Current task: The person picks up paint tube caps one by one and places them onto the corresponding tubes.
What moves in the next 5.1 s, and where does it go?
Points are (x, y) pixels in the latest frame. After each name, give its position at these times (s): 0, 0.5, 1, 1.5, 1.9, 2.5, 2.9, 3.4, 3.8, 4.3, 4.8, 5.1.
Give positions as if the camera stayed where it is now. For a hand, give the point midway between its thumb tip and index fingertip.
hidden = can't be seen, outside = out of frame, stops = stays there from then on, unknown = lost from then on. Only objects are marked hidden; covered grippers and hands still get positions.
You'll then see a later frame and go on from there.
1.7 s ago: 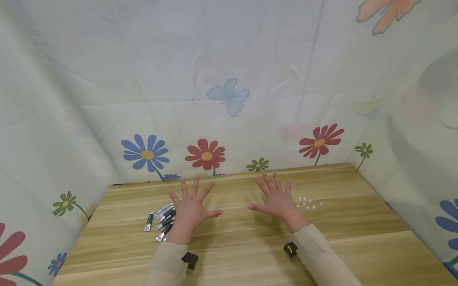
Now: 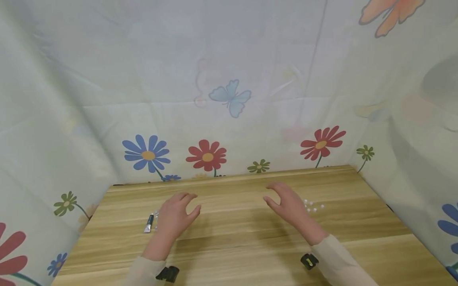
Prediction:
left hand: (195, 199) (185, 206) (176, 211) (169, 221) (166, 227) (167, 232) (170, 233) stops
right hand: (260, 191) (269, 194) (280, 196) (296, 198) (309, 200) (319, 202) (320, 205) (320, 203) (320, 204) (318, 204) stops

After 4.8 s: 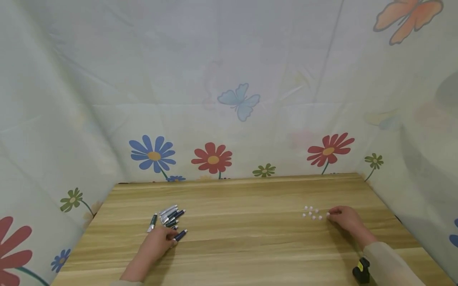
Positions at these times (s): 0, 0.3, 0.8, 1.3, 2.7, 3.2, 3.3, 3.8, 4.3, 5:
dark paint tube: (180, 236) (180, 236) (180, 237) (182, 234) (206, 222) (221, 221) (222, 221) (233, 221) (238, 221) (241, 222)
small white cap: (328, 214) (328, 214) (328, 213) (331, 209) (297, 200) (278, 205) (275, 206) (258, 210) (250, 215) (249, 218)
left hand: (176, 236) (176, 236) (177, 235) (177, 232) (201, 221) (215, 220) (216, 220) (228, 220) (232, 219) (235, 221)
right hand: (323, 213) (323, 213) (322, 212) (325, 208) (290, 199) (271, 204) (268, 205) (252, 209) (245, 213) (244, 215)

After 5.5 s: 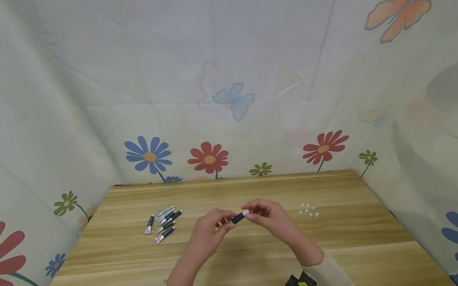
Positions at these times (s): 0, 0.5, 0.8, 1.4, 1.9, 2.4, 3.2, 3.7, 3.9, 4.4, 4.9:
dark paint tube: (238, 218) (236, 219) (237, 219) (238, 219) (240, 219) (241, 214) (240, 197) (249, 190) (252, 189) (257, 190) (261, 190)
small white cap: (245, 213) (244, 213) (246, 215) (246, 214) (247, 214) (247, 207) (241, 186) (248, 179) (251, 179) (256, 180) (259, 181)
left hand: (232, 218) (230, 219) (231, 219) (232, 219) (234, 220) (236, 216) (236, 197) (244, 190) (248, 189) (253, 190) (256, 190)
right hand: (239, 210) (239, 212) (240, 213) (239, 213) (240, 212) (245, 207) (281, 209) (299, 209) (304, 209) (312, 209) (312, 209)

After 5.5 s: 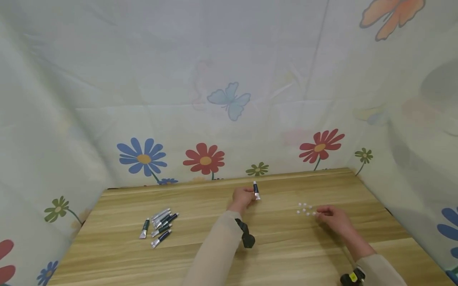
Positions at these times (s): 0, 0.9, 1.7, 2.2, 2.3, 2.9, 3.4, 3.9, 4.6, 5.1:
small white cap: (313, 214) (313, 214) (314, 213) (314, 212) (314, 213) (314, 213) (317, 209) (316, 205) (309, 208) (301, 207)
left hand: (251, 193) (252, 194) (253, 197) (253, 197) (253, 196) (251, 195) (250, 189) (245, 192) (225, 208) (190, 223)
right hand: (311, 210) (309, 212) (308, 212) (309, 212) (308, 212) (308, 212) (312, 207) (309, 203) (300, 206) (292, 205)

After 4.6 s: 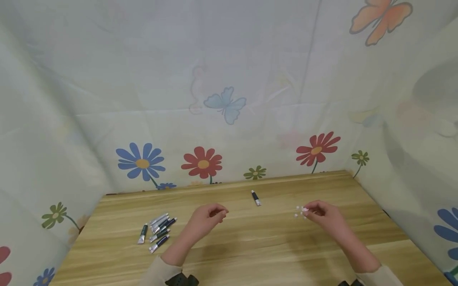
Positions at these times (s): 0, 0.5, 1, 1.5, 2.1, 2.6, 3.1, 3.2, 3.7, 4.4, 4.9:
dark blue paint tube: (160, 243) (160, 243) (160, 243) (160, 243) (164, 240) (170, 234) (183, 224) (185, 223) (197, 214) (221, 239) (221, 239)
small white cap: (305, 210) (297, 208) (285, 207) (276, 207) (266, 209) (259, 207) (255, 205) (254, 205) (253, 203) stops
left hand: (223, 211) (188, 226) (164, 235) (160, 240) (159, 241) (167, 235) (179, 227) (182, 225) (193, 216) (209, 217) (213, 228)
right hand: (297, 208) (289, 207) (278, 207) (270, 207) (260, 208) (253, 206) (249, 205) (248, 205) (246, 202) stops

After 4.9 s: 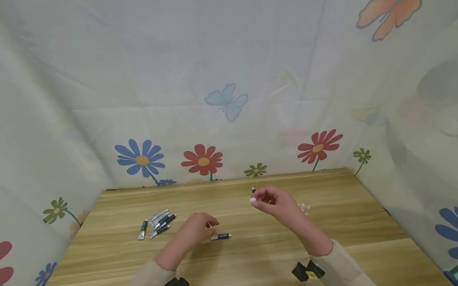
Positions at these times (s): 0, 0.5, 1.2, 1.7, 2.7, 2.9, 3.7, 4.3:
dark blue paint tube: (221, 237) (222, 237) (222, 236) (222, 236) (222, 211) (225, 211) (235, 210) (236, 210)
small white cap: (253, 200) (252, 200) (254, 202) (256, 203) (254, 201) (252, 202) (247, 204) (244, 205)
left hand: (213, 226) (213, 230) (214, 234) (213, 234) (217, 213) (220, 212) (230, 211) (230, 210)

